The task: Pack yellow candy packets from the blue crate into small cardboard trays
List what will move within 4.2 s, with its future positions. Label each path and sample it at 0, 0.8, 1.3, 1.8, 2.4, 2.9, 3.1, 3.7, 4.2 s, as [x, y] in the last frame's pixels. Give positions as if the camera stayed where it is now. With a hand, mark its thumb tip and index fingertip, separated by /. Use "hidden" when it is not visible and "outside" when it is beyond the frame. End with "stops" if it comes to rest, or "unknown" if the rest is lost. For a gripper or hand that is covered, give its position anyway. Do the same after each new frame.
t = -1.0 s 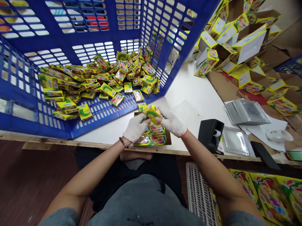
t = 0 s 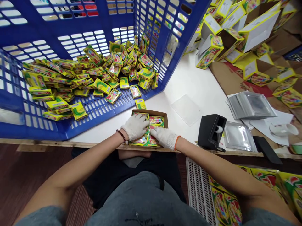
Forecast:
yellow candy packet: [140, 104] [140, 104] [140, 104] [142, 105] [153, 114] [153, 129] stops
yellow candy packet: [113, 96] [113, 96] [113, 96] [113, 96] [113, 96] [114, 96] [122, 98] [155, 118] [151, 119]
left hand: [146, 129]/[148, 123] [135, 123]/[133, 112] [138, 127]/[141, 118] [141, 104]/[139, 98] [148, 121]/[153, 118] [117, 103]/[110, 96] [123, 105]/[117, 95] [150, 123]/[153, 118] [149, 119]/[148, 119]
right hand: [156, 139]/[152, 135] [145, 119]/[149, 122] [141, 119]/[146, 121] [146, 122]/[148, 122] [158, 112]/[155, 113] [157, 126]/[157, 127] [152, 124]/[151, 124] [160, 117]/[158, 115] [155, 123]/[153, 120]

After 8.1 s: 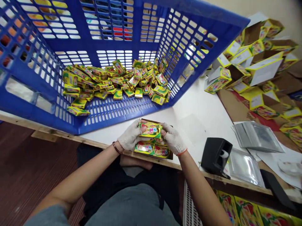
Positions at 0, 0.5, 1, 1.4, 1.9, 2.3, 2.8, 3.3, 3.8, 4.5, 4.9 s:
yellow candy packet: [150, 129] [147, 130] [149, 131] [141, 128] [146, 131] [147, 132] [155, 136] [162, 139] [158, 138] hidden hidden
yellow candy packet: [158, 99] [158, 99] [158, 99] [158, 99] [158, 99] [158, 99] [158, 99] [158, 99] [162, 94] [171, 127] [160, 127]
left hand: [149, 128]/[146, 124] [146, 126]/[141, 121] [148, 128]/[143, 124] [141, 122]/[138, 124] [143, 127]/[141, 124] [145, 127]/[142, 125] [153, 132]/[151, 127] [158, 140]/[159, 137] [161, 101]/[165, 96] [160, 120]/[162, 116] [154, 133]/[157, 126]
right hand: [159, 130]/[156, 124] [173, 147]/[168, 143] [173, 150]/[169, 146] [170, 134]/[162, 133] [166, 146]/[165, 137] [166, 152]/[164, 152] [167, 135]/[164, 128] [168, 138]/[166, 138] [163, 140]/[163, 138] [173, 127]/[172, 124] [163, 128]/[165, 120]

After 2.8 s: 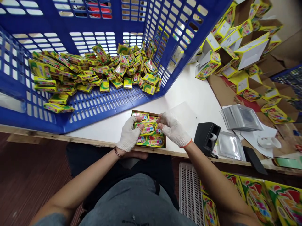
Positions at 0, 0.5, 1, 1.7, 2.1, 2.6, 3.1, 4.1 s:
yellow candy packet: [146, 128] [154, 130] [150, 129] hidden hidden hidden hidden hidden
yellow candy packet: [149, 89] [149, 89] [151, 84] [162, 117] [152, 119] [153, 119] hidden hidden
yellow candy packet: [151, 79] [151, 79] [151, 79] [151, 79] [151, 79] [151, 75] [144, 86] hidden
left hand: [144, 125]/[142, 120] [150, 132]/[151, 128] [151, 92]/[155, 86] [151, 112]/[152, 107] [146, 126]/[149, 118] [147, 88]/[151, 82] [145, 90]/[141, 87] [111, 96]/[106, 93]
right hand: [158, 126]/[155, 120] [160, 129]/[158, 129] [156, 132]/[156, 129] [164, 117]/[163, 115] [155, 119]/[156, 112] [147, 129]/[149, 120] [147, 129]/[149, 120] [134, 148]/[128, 136]

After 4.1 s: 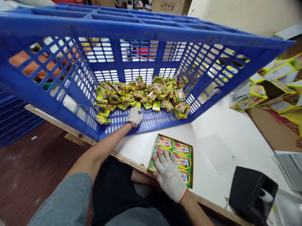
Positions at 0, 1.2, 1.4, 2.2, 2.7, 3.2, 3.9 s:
yellow candy packet: hidden hidden [130, 95] [140, 137] [166, 142] [162, 150] hidden
yellow candy packet: hidden hidden hidden [141, 128] [141, 138] [143, 139] [172, 144]
left hand: [143, 114]/[139, 110] [138, 104]/[138, 102] [129, 97]/[132, 93] [143, 137]/[139, 131] [157, 135]/[158, 141] [145, 146]/[143, 134] [168, 145]/[167, 145]
right hand: [156, 172]/[152, 157] [166, 151]/[163, 149] [162, 153]/[160, 148] [166, 148]/[162, 146] [170, 144]/[169, 134] [167, 138]/[166, 138] [177, 147]/[172, 136]

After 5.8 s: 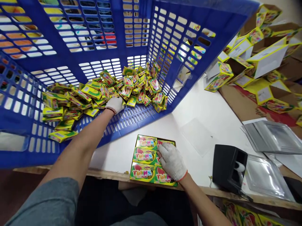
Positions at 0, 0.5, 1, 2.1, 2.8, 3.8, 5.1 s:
yellow candy packet: hidden [150, 126] [164, 144] [168, 145] [168, 145] hidden hidden
clear plastic sheet: [198, 137] [198, 137] [198, 137] [198, 133] [197, 125] [154, 155] [159, 153]
right hand: [159, 152]/[157, 153] [169, 140]/[167, 131] [170, 139]/[166, 139] [196, 142]/[197, 139] [209, 126]/[204, 125] [149, 136]/[148, 137] [245, 178]/[236, 176]

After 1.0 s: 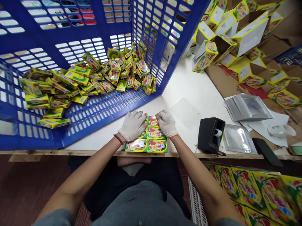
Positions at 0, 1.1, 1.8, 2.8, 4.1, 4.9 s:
clear plastic sheet: [184, 115] [184, 111] [183, 104] [145, 132] [150, 130] [150, 132]
left hand: [147, 124]/[147, 116] [154, 148]/[155, 132] [151, 145]/[151, 130] [135, 120]/[137, 119] [169, 130]/[169, 122] [170, 139]/[169, 123]
right hand: [158, 117]/[155, 118] [183, 119]/[184, 117] [193, 103]/[189, 104] [139, 116]/[139, 118] [220, 141]/[214, 141] [215, 152]/[214, 158]

